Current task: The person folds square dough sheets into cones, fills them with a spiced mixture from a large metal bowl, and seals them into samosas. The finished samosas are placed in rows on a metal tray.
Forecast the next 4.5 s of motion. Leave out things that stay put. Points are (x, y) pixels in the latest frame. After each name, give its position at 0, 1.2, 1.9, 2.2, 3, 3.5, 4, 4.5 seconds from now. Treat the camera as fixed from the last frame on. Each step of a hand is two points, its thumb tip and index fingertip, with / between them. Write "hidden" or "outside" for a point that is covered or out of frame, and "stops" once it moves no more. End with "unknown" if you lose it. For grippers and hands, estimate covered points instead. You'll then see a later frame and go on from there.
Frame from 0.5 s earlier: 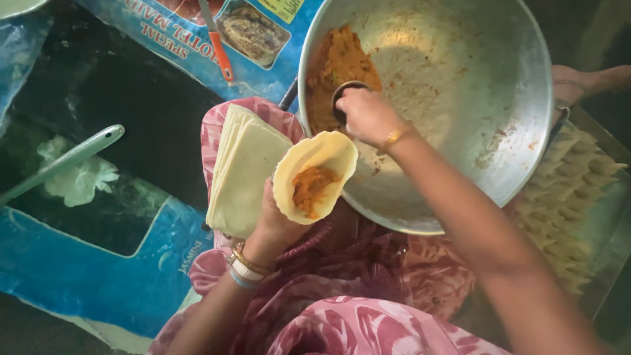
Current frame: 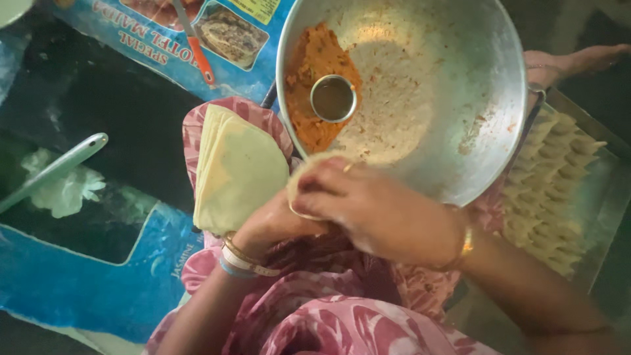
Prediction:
filled dough cone (samosa): (311, 177) (345, 190) (376, 168) (413, 164) (396, 201) (407, 212) (406, 203) (610, 224)
left hand: (327, 222)/(339, 171) (329, 176)/(337, 128) (343, 131)/(367, 116) (334, 133)/(361, 113) (373, 156)/(418, 181) (387, 163)/(422, 197) (422, 176)/(423, 153) (409, 162)/(402, 143)
right hand: (345, 218)/(304, 206) (355, 187)/(348, 166) (414, 136)/(402, 107) (483, 149)/(459, 116) (426, 211)/(423, 165) (442, 223)/(434, 206) (424, 200)/(400, 187) outside/(622, 222)

